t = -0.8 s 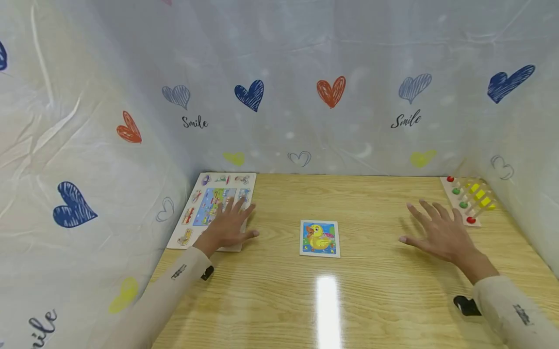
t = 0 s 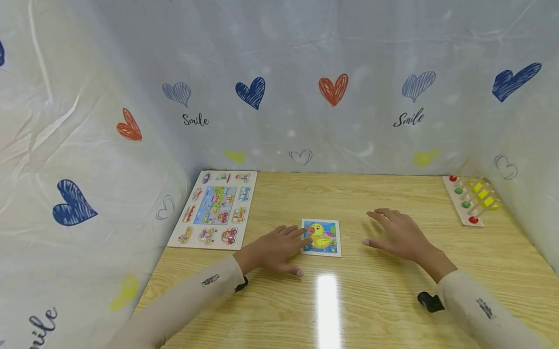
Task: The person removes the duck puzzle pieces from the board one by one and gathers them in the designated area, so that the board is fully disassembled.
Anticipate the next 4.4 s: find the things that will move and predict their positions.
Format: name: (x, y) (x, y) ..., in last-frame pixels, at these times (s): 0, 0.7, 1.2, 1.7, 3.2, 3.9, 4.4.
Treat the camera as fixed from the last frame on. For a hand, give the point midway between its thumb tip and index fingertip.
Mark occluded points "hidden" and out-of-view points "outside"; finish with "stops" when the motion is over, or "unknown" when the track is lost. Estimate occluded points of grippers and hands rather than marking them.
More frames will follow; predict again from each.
left hand: (306, 257) (324, 269) stops
right hand: (365, 228) (342, 227) (336, 230) (333, 231) (312, 227) stops

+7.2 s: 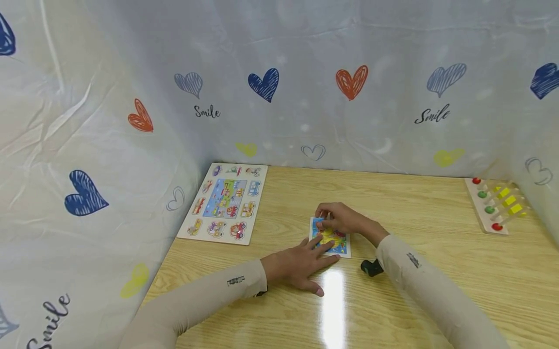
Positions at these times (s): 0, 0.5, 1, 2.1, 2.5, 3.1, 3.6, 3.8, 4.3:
blue puzzle piece with orange beak: (319, 223) (329, 218) (345, 214) (365, 217) stops
right hand: (315, 224) (326, 218) (343, 212) (363, 215) (363, 213) (368, 218) stops

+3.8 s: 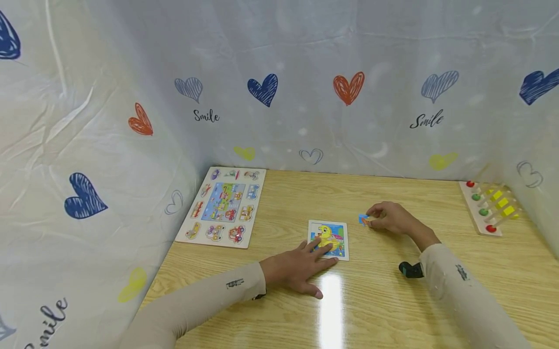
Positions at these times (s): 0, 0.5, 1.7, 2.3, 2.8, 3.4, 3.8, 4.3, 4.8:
right hand: (366, 221) (366, 220) (325, 229) (325, 233) (324, 233) (321, 230) (320, 227) (322, 224) (329, 220)

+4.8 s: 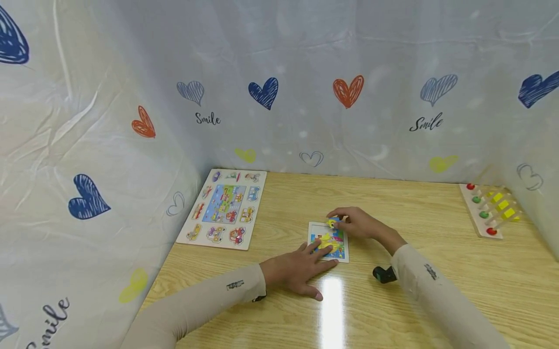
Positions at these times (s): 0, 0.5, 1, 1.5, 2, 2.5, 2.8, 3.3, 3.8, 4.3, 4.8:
yellow duck head puzzle piece: (334, 222) (344, 222) (360, 218) (380, 219) stops
right hand: (329, 222) (342, 222) (357, 218) (376, 217) (379, 220) (380, 221) (385, 225) (385, 224) (379, 221) (345, 231) (335, 237)

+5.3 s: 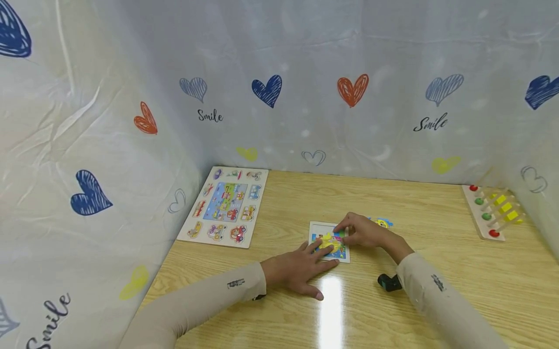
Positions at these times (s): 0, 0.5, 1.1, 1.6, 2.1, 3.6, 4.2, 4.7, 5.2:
blue and green corner puzzle piece: (339, 234) (339, 234) (339, 234) (340, 231) (338, 231) (361, 226) (379, 228) (393, 226) (400, 223)
right hand: (336, 238) (337, 239) (333, 234) (334, 235) (332, 236) (356, 227) (377, 226) (390, 224) (399, 221)

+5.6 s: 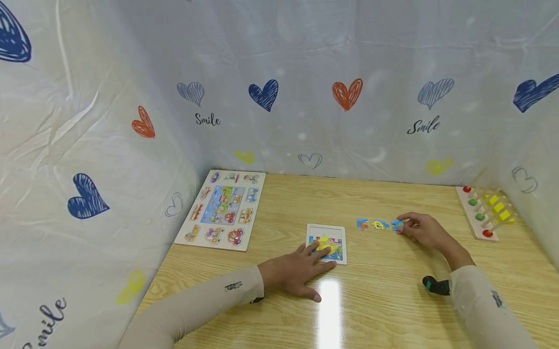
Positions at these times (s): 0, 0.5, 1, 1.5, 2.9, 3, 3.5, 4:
right hand: (397, 224) (399, 225) (399, 226) (398, 226) (352, 229) (347, 230) (326, 234) (320, 240)

